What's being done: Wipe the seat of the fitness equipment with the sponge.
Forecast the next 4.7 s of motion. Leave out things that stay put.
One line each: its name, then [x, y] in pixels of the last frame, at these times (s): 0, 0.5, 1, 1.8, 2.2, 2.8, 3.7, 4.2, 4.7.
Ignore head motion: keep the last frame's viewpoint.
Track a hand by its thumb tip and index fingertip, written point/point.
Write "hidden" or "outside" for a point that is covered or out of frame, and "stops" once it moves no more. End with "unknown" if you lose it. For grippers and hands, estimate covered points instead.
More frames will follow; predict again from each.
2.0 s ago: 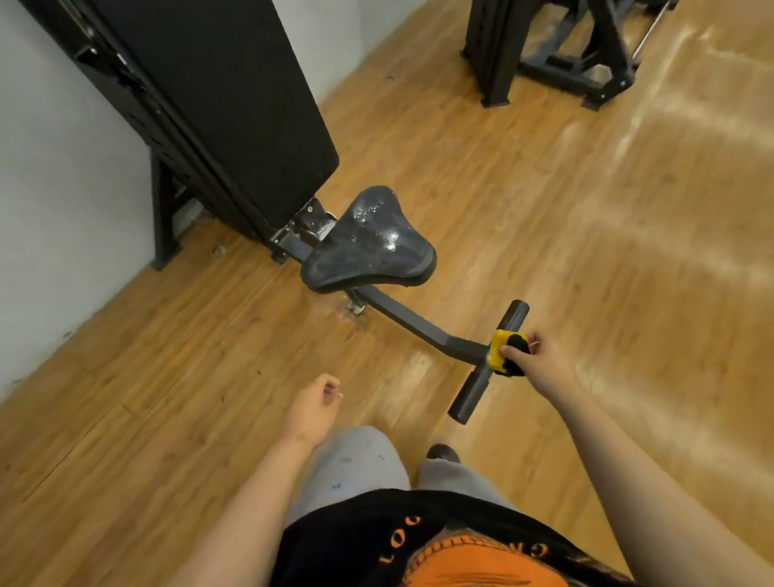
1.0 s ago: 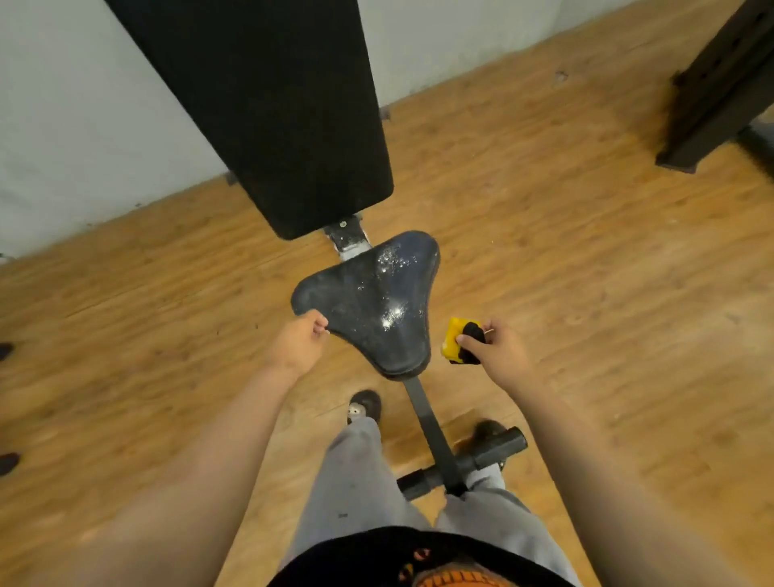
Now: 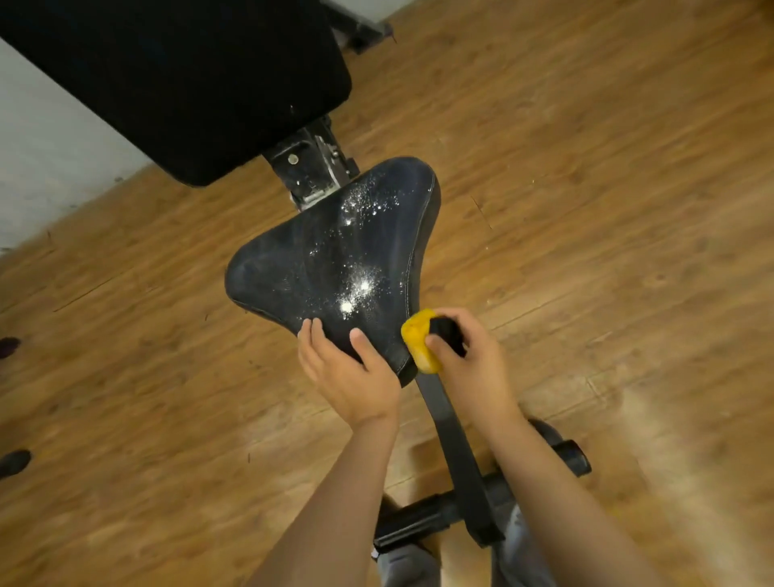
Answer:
yellow and black sponge cloth: [431, 339] [439, 315] [455, 201] [455, 188] [435, 301] [406, 396] [392, 404] [320, 404] [304, 365]
left hand: [349, 329]/[317, 319] [350, 336]/[317, 320] [349, 337]/[315, 320] [351, 339]/[315, 320] [354, 334]/[319, 319] [409, 424]/[390, 401] [405, 400]/[387, 399] [332, 389]/[321, 394] [311, 355]/[305, 350]
right hand: [427, 338]/[426, 317] [431, 325]/[438, 306] [450, 207]/[455, 184] [453, 194]/[452, 172] [429, 305]/[424, 285] [398, 413]/[413, 384] [349, 323]/[347, 326] [329, 323]/[328, 313] [317, 314]/[317, 302]

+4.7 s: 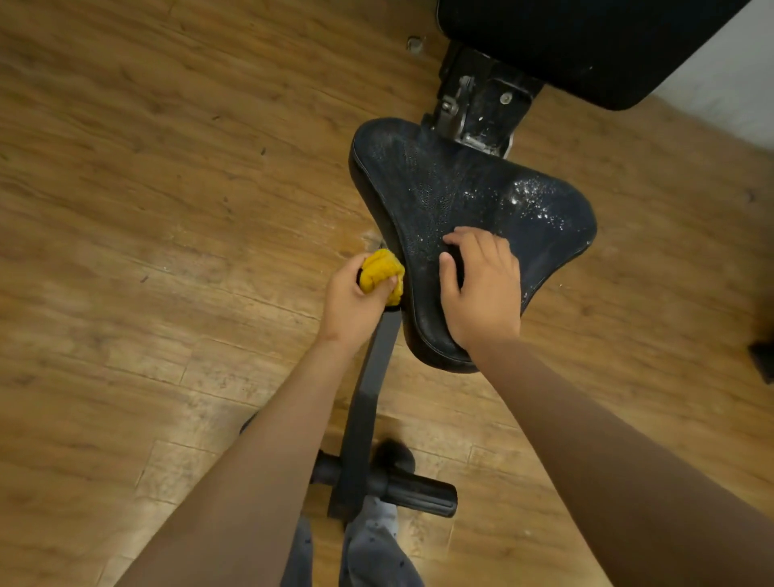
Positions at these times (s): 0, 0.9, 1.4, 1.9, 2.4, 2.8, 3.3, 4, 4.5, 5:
yellow and black sponge cloth: [382, 276] [370, 232] [335, 132] [338, 137] [419, 267] [435, 298] [442, 289] [498, 311] [533, 266] [525, 226]
left hand: [396, 275]/[396, 266] [381, 229]/[363, 229] [348, 123]/[335, 115] [353, 138]/[342, 129] [438, 282]/[431, 259] [445, 323]/[420, 276] [495, 360]/[405, 305] [475, 367]/[405, 307] [401, 290]/[403, 286] [396, 298]/[400, 294]
right hand: [449, 251]/[446, 239] [453, 251]/[448, 239] [451, 255]/[448, 242] [451, 253]/[449, 241] [459, 258]/[450, 237] [443, 324]/[410, 258] [439, 291]/[440, 253] [505, 323]/[497, 299] [539, 274]/[538, 256] [534, 229]/[534, 224]

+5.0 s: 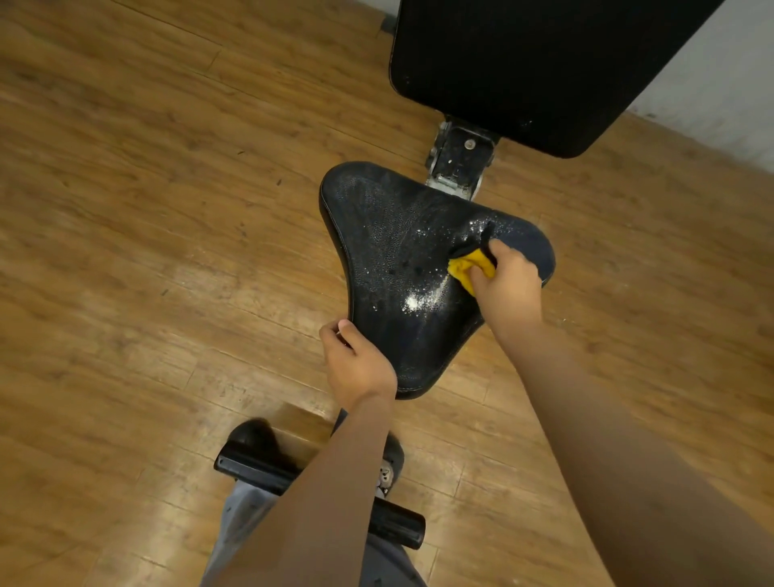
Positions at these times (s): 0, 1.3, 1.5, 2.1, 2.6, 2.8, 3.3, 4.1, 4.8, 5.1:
yellow and black sponge cloth: [472, 264] [412, 290] [397, 321] [384, 243] [360, 252] [352, 197] [374, 275] [340, 153] [372, 159] [393, 158]
right hand: [479, 267]/[481, 261] [412, 293]/[425, 280] [399, 324]/[402, 307] [387, 244]/[393, 226] [366, 256]/[363, 234] [358, 199]/[352, 176] [380, 273]/[365, 250] [341, 153]/[342, 150] [372, 164]/[373, 160] [395, 163]/[393, 156]

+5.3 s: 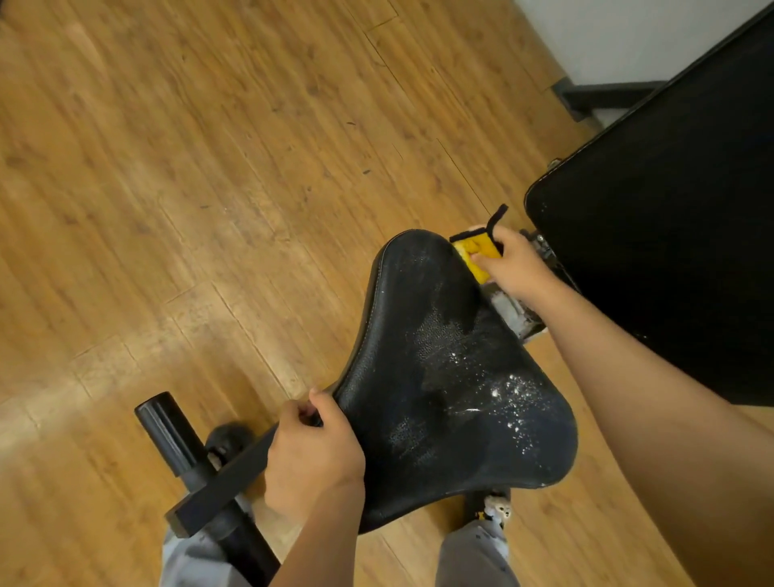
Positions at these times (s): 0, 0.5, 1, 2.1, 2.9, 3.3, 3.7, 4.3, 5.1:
yellow and black sponge cloth: [478, 252] [496, 330] [513, 369] [580, 398] [530, 498] [572, 497] [524, 473] [541, 431] [516, 408]
right hand: [473, 256]/[471, 238] [498, 334]/[492, 307] [516, 376]/[513, 344] [587, 410]/[591, 388] [524, 490]/[533, 481] [569, 491]/[581, 486] [523, 471]/[534, 455] [578, 421]/[533, 391] [504, 393]/[523, 381]

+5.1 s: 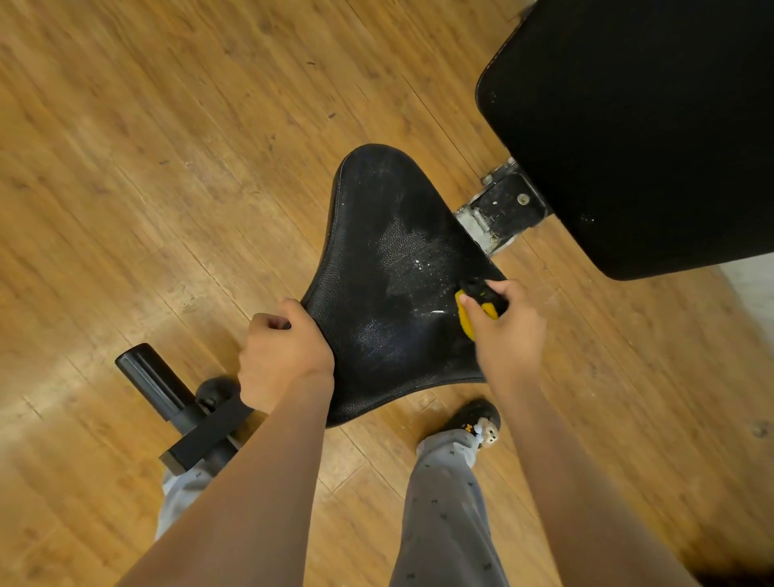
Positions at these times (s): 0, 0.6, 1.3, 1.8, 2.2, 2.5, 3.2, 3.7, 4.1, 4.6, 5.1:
yellow and black sponge cloth: [479, 307] [436, 298] [433, 269] [419, 216] [396, 244] [394, 146] [428, 148] [371, 153] [450, 173] [405, 242] [376, 224]
right hand: [466, 293]/[485, 282] [425, 289]/[449, 285] [424, 267]/[446, 254] [410, 211]/[433, 200] [387, 251]/[407, 229] [385, 139]/[408, 127] [422, 156]/[447, 144] [364, 170]/[390, 156] [436, 193]/[460, 174] [395, 260]/[414, 240] [371, 241]/[388, 224]

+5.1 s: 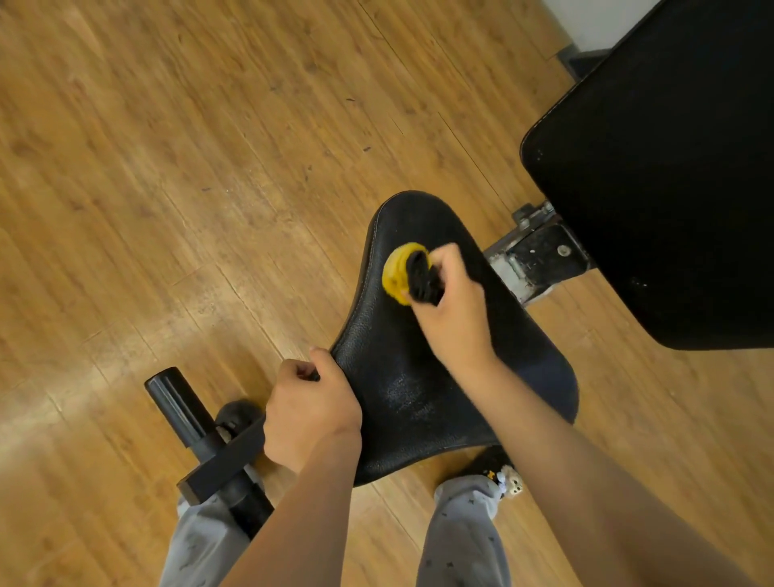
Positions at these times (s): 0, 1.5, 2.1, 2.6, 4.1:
yellow and black sponge cloth: [411, 274] [476, 323] [482, 312] [499, 288] [537, 388]
right hand: [405, 290]/[424, 275] [456, 333]/[486, 303] [470, 323]/[488, 302] [472, 287]/[497, 281] [526, 392]/[539, 390]

